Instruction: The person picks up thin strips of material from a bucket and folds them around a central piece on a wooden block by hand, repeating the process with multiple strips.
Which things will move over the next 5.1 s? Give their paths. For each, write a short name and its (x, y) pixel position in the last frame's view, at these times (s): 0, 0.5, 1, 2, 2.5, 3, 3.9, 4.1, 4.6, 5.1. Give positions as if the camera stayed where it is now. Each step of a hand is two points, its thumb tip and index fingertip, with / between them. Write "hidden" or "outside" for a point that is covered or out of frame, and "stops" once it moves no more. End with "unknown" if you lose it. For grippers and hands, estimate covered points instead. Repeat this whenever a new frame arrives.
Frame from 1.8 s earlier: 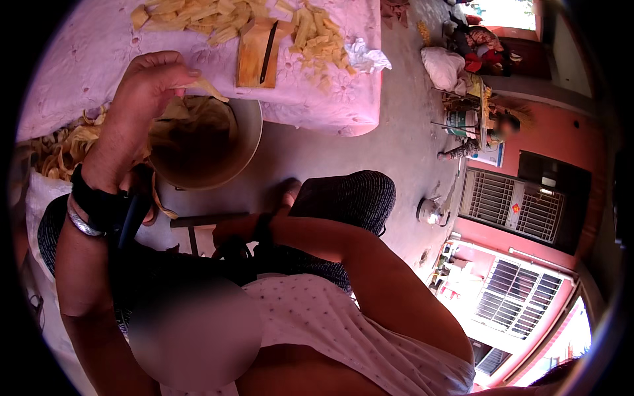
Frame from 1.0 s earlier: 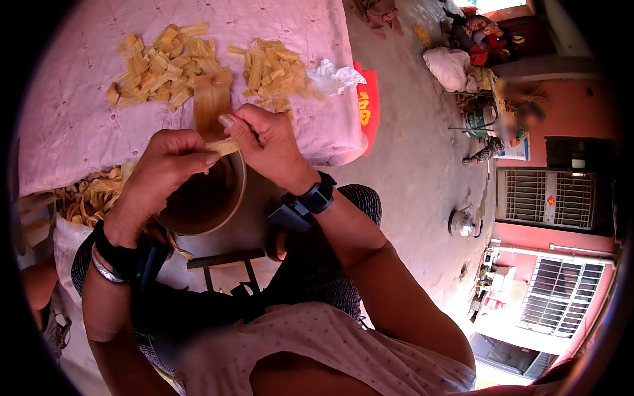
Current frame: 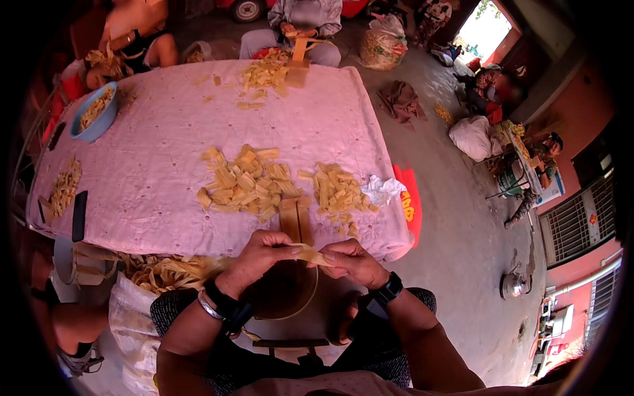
yellow tofu skin strip: (310, 255) (288, 249) (271, 242) (290, 250) (297, 248) (305, 243) (293, 243) (295, 246) (294, 253) (291, 245)
left hand: (300, 248)/(298, 255) (290, 247)/(281, 245) (269, 235)/(272, 230) (290, 255)/(288, 251) (267, 244)/(267, 251) (289, 248)/(291, 254) (286, 242)/(286, 258) (288, 248)/(281, 264) (283, 251)/(281, 260) (276, 241)/(271, 251)
right hand: (327, 255)/(312, 265) (297, 258)/(282, 237) (291, 244)/(286, 238) (301, 251)/(302, 249) (322, 233)/(329, 251) (297, 255)/(296, 244) (302, 254)/(300, 246) (304, 250)/(301, 237) (298, 257)/(297, 244) (307, 244)/(309, 238)

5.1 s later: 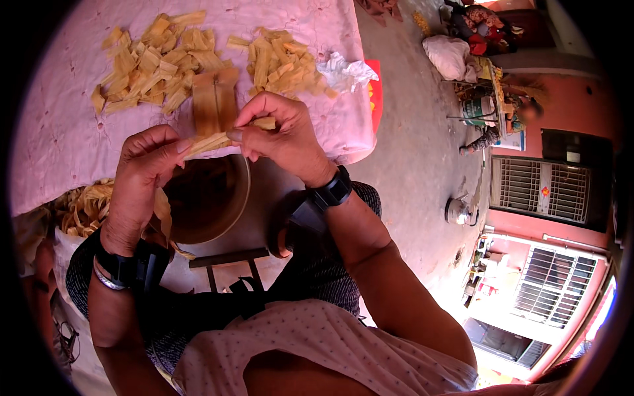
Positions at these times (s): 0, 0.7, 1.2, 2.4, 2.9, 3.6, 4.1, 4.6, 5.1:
yellow tofu skin strip: (209, 144) (198, 136) (216, 147) (200, 154) (213, 147) (218, 154) (229, 155) (217, 146) (215, 144)
left hand: (186, 139)/(179, 158) (180, 127)/(182, 141) (204, 160)/(198, 163) (199, 148)/(202, 148) (206, 153)/(205, 145) (213, 157)/(217, 155) (196, 158)/(202, 172) (204, 159)/(210, 169) (203, 154)/(205, 173)
right hand: (235, 140)/(238, 130) (232, 143)/(245, 135) (229, 134)/(248, 140) (218, 143)/(211, 143) (229, 150)/(219, 128) (223, 171)/(224, 164) (258, 137)/(265, 154) (221, 150)/(218, 145) (224, 157)/(224, 157)

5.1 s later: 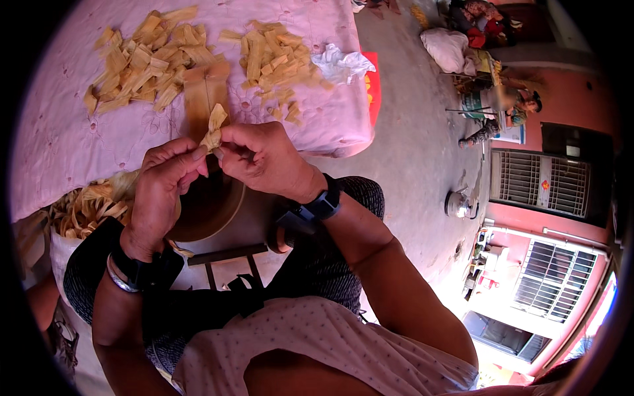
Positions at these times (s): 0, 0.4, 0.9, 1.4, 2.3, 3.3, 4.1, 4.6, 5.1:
yellow tofu skin strip: (212, 137) (233, 148) (203, 160) (204, 106) (215, 150) (181, 137) (192, 136) (206, 130) (201, 128)
left hand: (200, 148)/(202, 167) (213, 159)/(219, 176) (179, 158)/(187, 157) (174, 107)/(172, 118) (199, 157)/(198, 163) (174, 130)/(181, 124) (193, 147)/(206, 131) (186, 148)/(198, 154) (197, 142)/(200, 140)
right hand: (222, 150)/(222, 150) (231, 169)/(223, 150) (225, 160)/(228, 152) (237, 101)/(239, 95) (227, 116)/(240, 121) (206, 150)/(197, 134) (205, 158)/(205, 157) (223, 134)/(218, 140) (217, 143)/(196, 125)

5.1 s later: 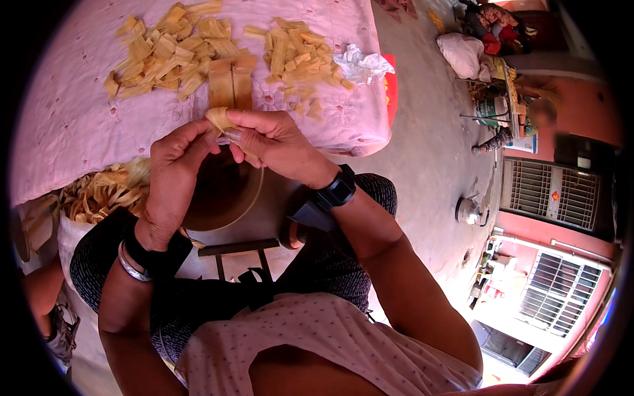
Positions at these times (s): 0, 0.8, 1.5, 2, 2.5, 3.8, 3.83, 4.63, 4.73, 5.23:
yellow tofu skin strip: (220, 120) (209, 143) (226, 144) (225, 168) (228, 147) (193, 115) (190, 119) (205, 125) (200, 120) (213, 147)
left hand: (215, 133)/(218, 132) (206, 140)/(212, 133) (220, 153)/(221, 143) (218, 149)/(220, 156) (190, 147)/(193, 164) (143, 117)/(148, 94) (145, 117)/(150, 90) (203, 136)/(202, 131) (203, 133)/(202, 130) (208, 148)/(212, 141)
right hand: (235, 135)/(214, 117) (229, 144)/(224, 141) (239, 141)/(236, 123) (234, 159)/(245, 158) (242, 141)/(242, 131) (223, 148)/(218, 157) (222, 149)/(218, 159) (228, 155)/(205, 119) (222, 159)/(202, 120) (230, 142)/(219, 129)

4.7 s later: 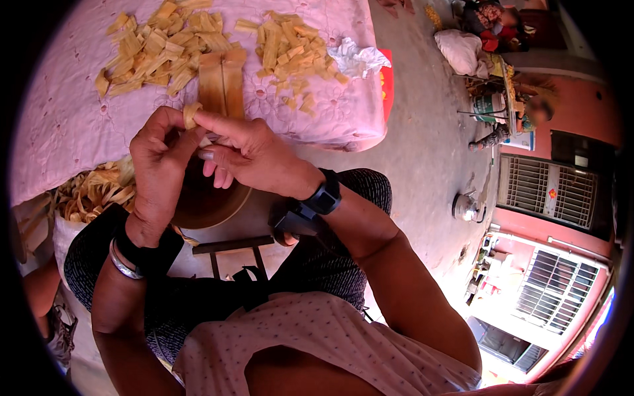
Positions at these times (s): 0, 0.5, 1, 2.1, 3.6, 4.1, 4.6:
yellow tofu skin strip: (191, 115) (204, 142) (211, 141) (206, 138) (224, 142) (227, 147) (213, 147)
left hand: (194, 128)/(193, 125) (200, 143)/(204, 137) (204, 145)/(204, 134) (177, 138)/(173, 155) (210, 145)/(211, 165) (201, 150)/(204, 157) (186, 147)/(188, 157)
right hand: (214, 155)/(193, 115) (222, 138)/(210, 124) (224, 143)/(214, 118) (237, 127)/(244, 136) (228, 132)/(224, 139) (220, 158)/(222, 144) (234, 148)/(240, 141)

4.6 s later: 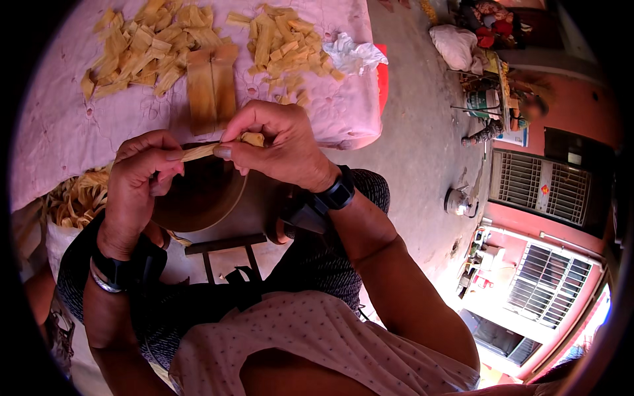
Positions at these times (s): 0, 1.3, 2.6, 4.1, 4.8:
yellow tofu skin strip: (202, 151) (183, 112) hidden hidden hidden
yellow tofu skin strip: hidden hidden (153, 188) (144, 109) (226, 141)
left hand: (174, 152)/(177, 162) (158, 97)/(183, 99) (62, 141)/(77, 164) unknown
right hand: (225, 152)/(231, 144) (264, 71)/(235, 102) (170, 195)/(171, 190) (231, 168)/(242, 173) (257, 154)/(257, 166)

